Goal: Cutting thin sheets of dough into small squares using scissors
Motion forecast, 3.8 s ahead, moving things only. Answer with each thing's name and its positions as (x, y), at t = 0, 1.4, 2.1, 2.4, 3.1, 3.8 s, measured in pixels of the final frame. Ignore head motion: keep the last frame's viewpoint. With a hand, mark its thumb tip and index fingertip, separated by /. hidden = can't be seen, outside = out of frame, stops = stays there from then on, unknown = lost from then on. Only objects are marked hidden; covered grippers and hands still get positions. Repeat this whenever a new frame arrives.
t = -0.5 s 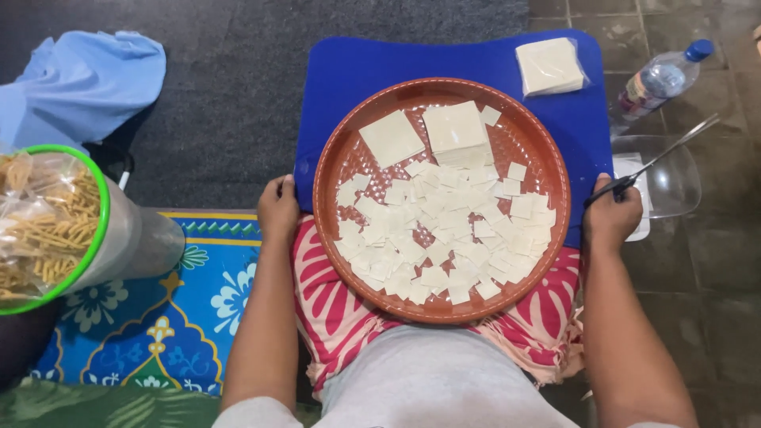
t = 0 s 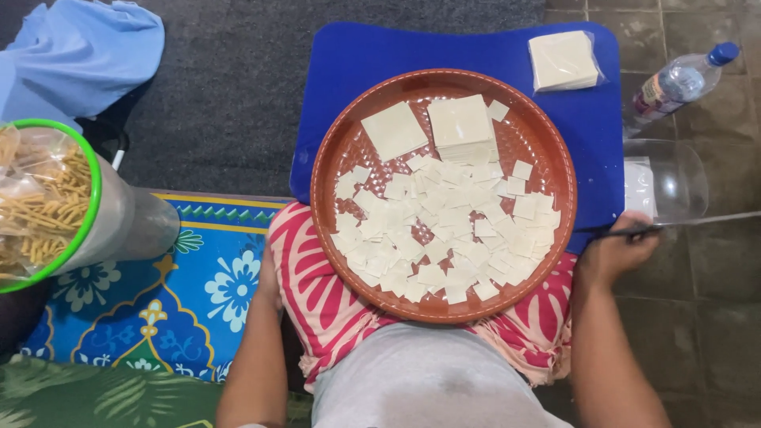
black-handled scissors: (672, 225) (625, 275) (649, 242) (638, 276) (602, 262) (589, 271)
left hand: (263, 232)/(288, 235) (248, 303)/(255, 310) (281, 219)/(277, 224) (285, 218)/(289, 215) (392, 152)/(393, 144) (417, 149)/(423, 133)
right hand: (638, 214)/(634, 214) (580, 272)/(587, 269) (593, 235)/(614, 237) (585, 251)/(612, 250) (557, 253)/(576, 249) (555, 266)/(565, 264)

